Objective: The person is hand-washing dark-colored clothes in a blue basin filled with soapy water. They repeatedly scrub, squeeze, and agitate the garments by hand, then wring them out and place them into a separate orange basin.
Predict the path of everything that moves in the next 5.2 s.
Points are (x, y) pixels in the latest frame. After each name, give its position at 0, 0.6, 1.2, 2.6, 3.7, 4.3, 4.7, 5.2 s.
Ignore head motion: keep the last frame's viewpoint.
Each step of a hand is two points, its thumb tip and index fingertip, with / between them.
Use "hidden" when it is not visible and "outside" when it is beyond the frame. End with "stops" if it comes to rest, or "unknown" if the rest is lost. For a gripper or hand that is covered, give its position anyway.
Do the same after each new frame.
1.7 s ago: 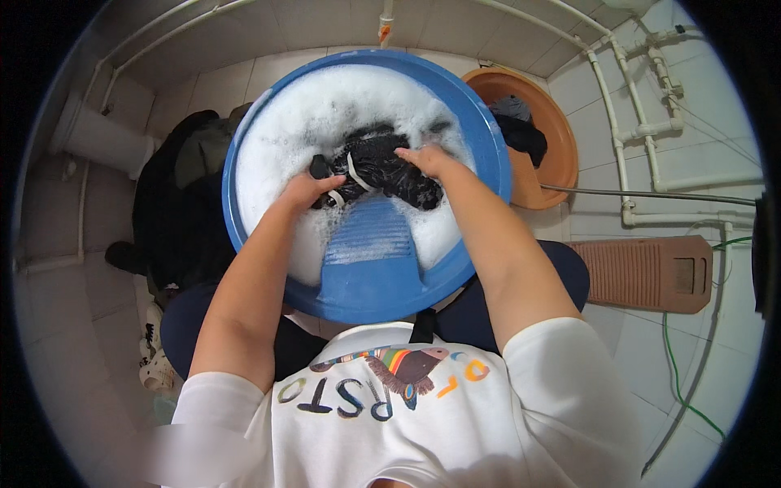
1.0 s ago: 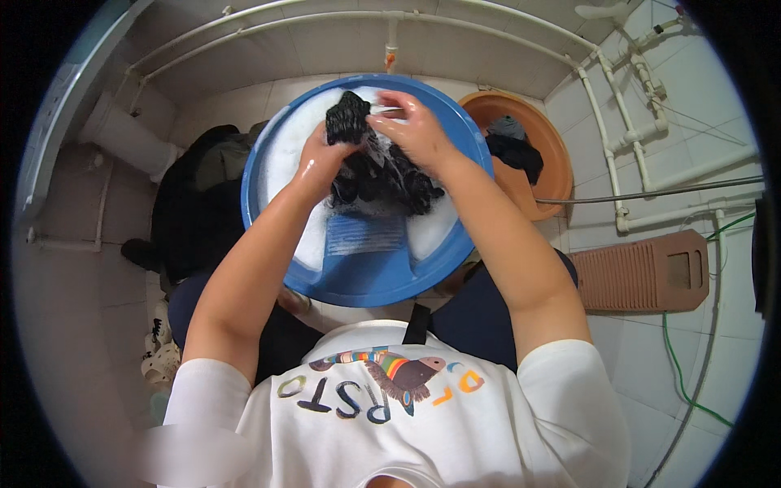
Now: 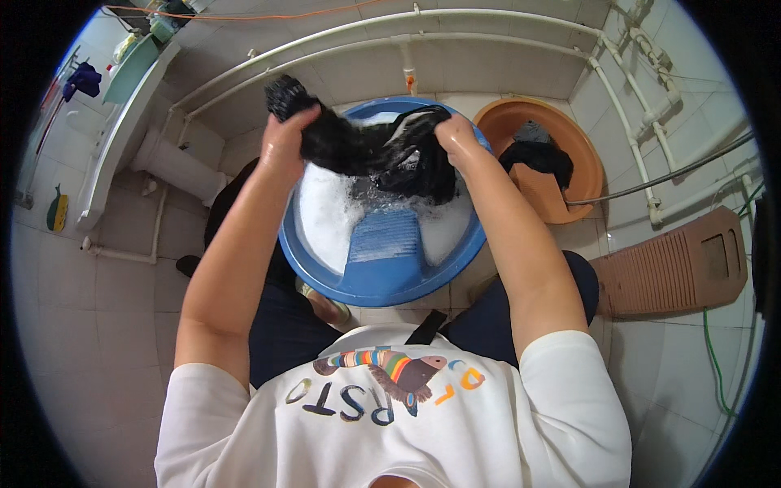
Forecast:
small black garment with white drawstring: (384, 149) (364, 133) (354, 144) (382, 195) (361, 201) (389, 175) (527, 90) (522, 154)
left hand: (318, 107)/(310, 101) (395, 219)/(343, 158) (318, 142)/(329, 135) (362, 217)/(369, 201) (366, 189)/(383, 192) (313, 153)/(362, 161) (342, 158)/(372, 160) (325, 157)/(343, 158)
right hand: (434, 128)/(432, 123) (359, 79)/(361, 61) (430, 126)/(423, 110) (410, 142)/(393, 162) (353, 230)/(356, 224) (413, 150)/(408, 146) (572, 100)/(560, 96) (443, 140)/(446, 137)

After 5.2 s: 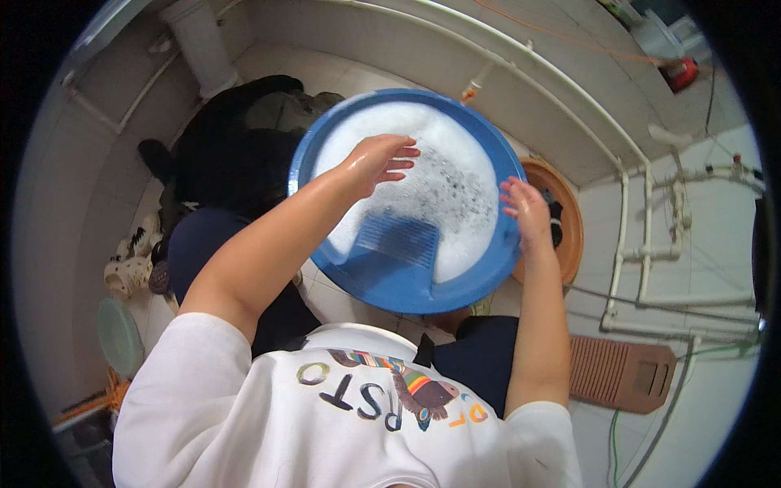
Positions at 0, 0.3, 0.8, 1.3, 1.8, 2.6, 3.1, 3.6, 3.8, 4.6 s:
black sweatpants with ribbed cuffs: (226, 152) (226, 152) (226, 152) (219, 172) (178, 167) (183, 156) (262, 23) outside outside (421, 178)
left hand: (405, 133)/(414, 142) (273, 68)/(286, 74) (224, 201)/(225, 205) (261, 231)/(251, 228) (136, 146)/(149, 142) (162, 141)/(172, 136) unknown
right hand: (513, 187)/(509, 182) (421, 221)/(421, 203) (386, 224)/(384, 213) (369, 207)/(364, 199) (359, 205)/(355, 201) (355, 205)/(354, 199) (337, 191)/(359, 143) (534, 71)/(511, 56) (645, 125)/(623, 96) (464, 219)/(481, 192)

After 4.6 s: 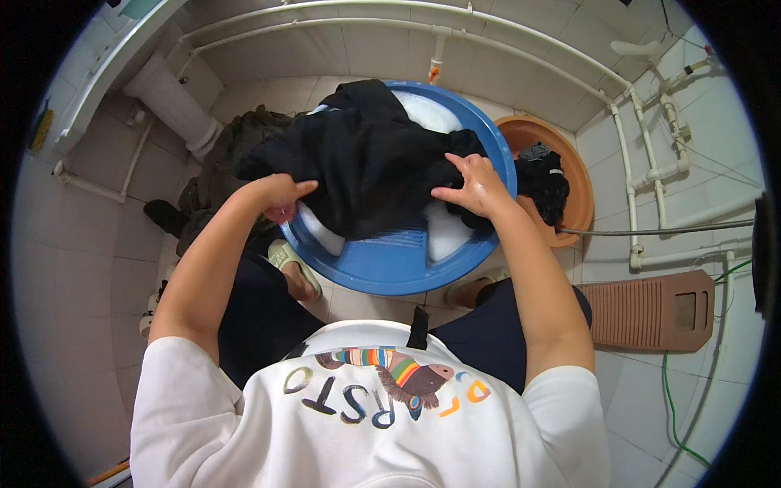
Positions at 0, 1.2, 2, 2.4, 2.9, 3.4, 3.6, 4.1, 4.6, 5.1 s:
black sweatpants with ribbed cuffs: (372, 159) (388, 169) (390, 165) (388, 177) (398, 164) (391, 171) (402, 175) (397, 188) (393, 200) (395, 188)
right hand: (443, 188)/(454, 158) (441, 203)/(445, 168) (447, 200)/(452, 178) (398, 108)/(408, 93) (447, 111)/(445, 116) (436, 203)/(439, 217) (444, 163)/(442, 150) (429, 159)/(429, 139) (425, 148)/(428, 150) (458, 146)/(462, 150)

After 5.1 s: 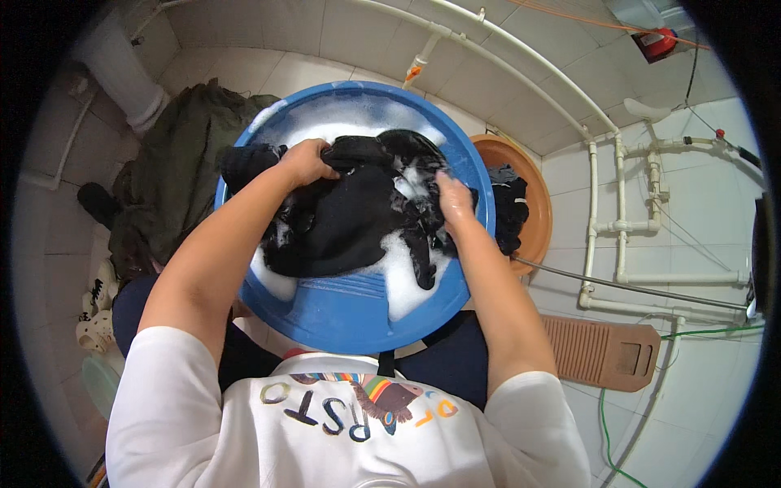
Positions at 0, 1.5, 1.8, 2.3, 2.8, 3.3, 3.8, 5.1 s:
black sweatpants with ribbed cuffs: (354, 207) (363, 203) (346, 225) (338, 223) (357, 204) (333, 220) (314, 203) (347, 215)
left hand: (333, 176)/(328, 151) (347, 123)/(352, 136) (370, 178)/(379, 145) (353, 156)/(339, 146) (349, 146)/(346, 132) (331, 173)/(342, 158) (334, 186)/(348, 196) (352, 202)/(348, 180)
right hand: (435, 174)/(436, 176) (430, 167)/(439, 160) (396, 185)/(405, 171) (402, 188)/(406, 187) (401, 199)/(411, 171) (360, 244)/(363, 203) (332, 225)/(344, 219) (399, 199)/(414, 194)

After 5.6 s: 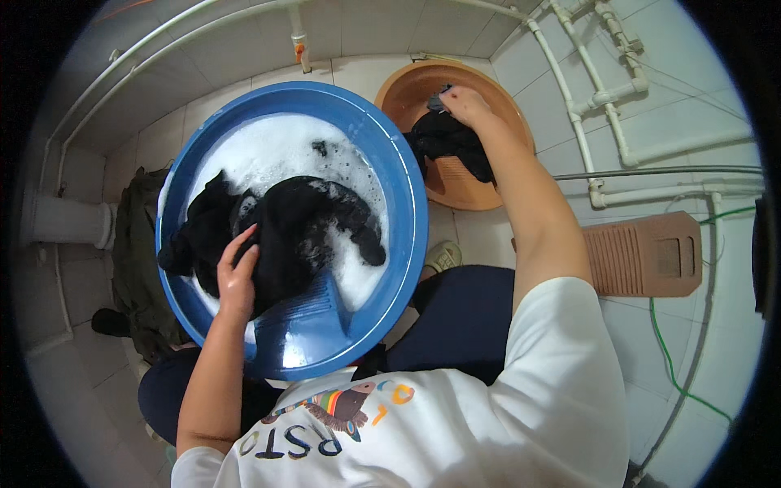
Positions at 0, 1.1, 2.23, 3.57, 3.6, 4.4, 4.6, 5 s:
small black garment with white drawstring: (451, 137) (475, 100) (289, 197) (283, 204) (280, 206) (288, 196) (292, 194) (284, 224)
black sweatpants with ribbed cuffs: (281, 232) (286, 222) (158, 289) stops
left hand: (256, 250)/(257, 230) (278, 275)/(248, 220) (275, 263)/(229, 217) (225, 234)/(230, 221) (213, 233)/(222, 222) (234, 262)/(213, 236) (232, 272)/(217, 254) (214, 272)/(223, 251)
right hand: (439, 98)/(445, 99) (507, 83)/(507, 79) (305, 213)/(305, 188) (330, 216)/(329, 182) (332, 218)/(331, 183) (340, 174)/(353, 141) (295, 255)/(331, 253) (292, 208)/(269, 172)

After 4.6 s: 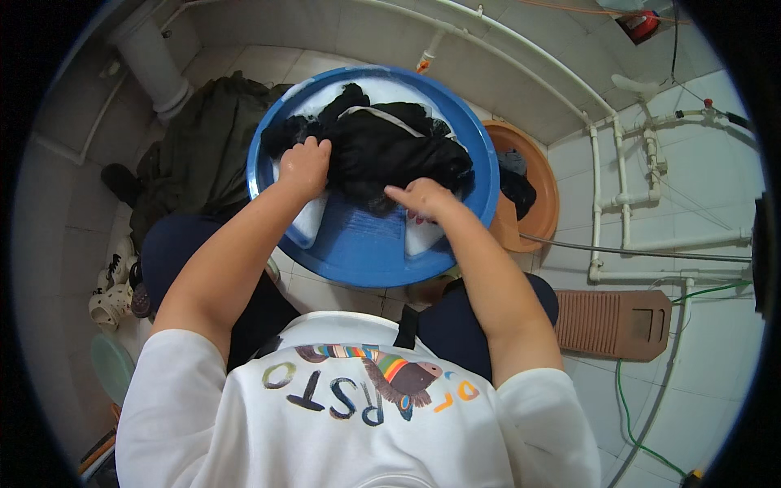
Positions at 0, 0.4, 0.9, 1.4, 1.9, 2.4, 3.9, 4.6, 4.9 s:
small black garment with white drawstring: (390, 156) (391, 166) (425, 158) (390, 190) (408, 201) (416, 192) (406, 160) (418, 196) (411, 210)
left hand: (322, 178)/(320, 156) (392, 136)/(400, 132) (356, 167)/(349, 149) (359, 138)/(378, 144) (389, 149)/(402, 159) (367, 146)/(376, 158) (358, 91)/(370, 85) (369, 142)/(363, 161) (382, 149)/(393, 157)
right hand: (390, 191)/(409, 208) (414, 155)/(419, 121) (479, 130)/(480, 112) (332, 211)/(345, 186) (408, 150)/(410, 162) (370, 166)/(379, 178) (454, 137)/(443, 125) (352, 184)/(356, 190) (386, 161)/(387, 165)

